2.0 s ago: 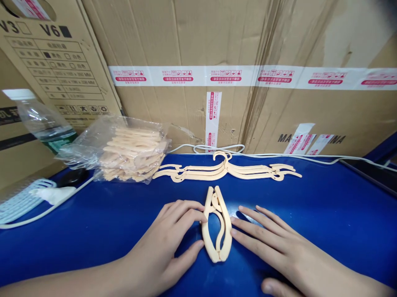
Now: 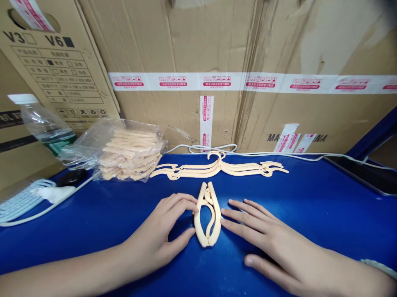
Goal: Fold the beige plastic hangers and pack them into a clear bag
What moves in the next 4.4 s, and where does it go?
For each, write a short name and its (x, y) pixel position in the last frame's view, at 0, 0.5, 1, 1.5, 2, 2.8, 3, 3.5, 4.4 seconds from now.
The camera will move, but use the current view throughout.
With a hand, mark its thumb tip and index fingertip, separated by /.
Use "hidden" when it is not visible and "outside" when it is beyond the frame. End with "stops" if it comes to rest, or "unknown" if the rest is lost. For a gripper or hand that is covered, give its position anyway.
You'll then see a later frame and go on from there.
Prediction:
beige plastic folding hanger: (220, 163) (220, 163) (220, 163) (220, 163) (220, 163) (237, 152) (234, 155) (221, 166) (219, 196)
left hand: (189, 226)/(201, 216) (189, 226)/(200, 216) (187, 223)/(197, 213) (185, 217)/(193, 208) (182, 208)/(187, 204) (181, 195)/(181, 182) (178, 191)/(170, 172) (180, 202)/(181, 172) (179, 188)/(181, 191)
right hand: (245, 260)/(219, 219) (244, 261)/(219, 218) (239, 257)/(214, 219) (250, 218)/(232, 195) (261, 184)/(251, 172) (266, 178)/(267, 176) (266, 181)/(264, 176) (259, 189)/(256, 186) (272, 188)/(256, 182)

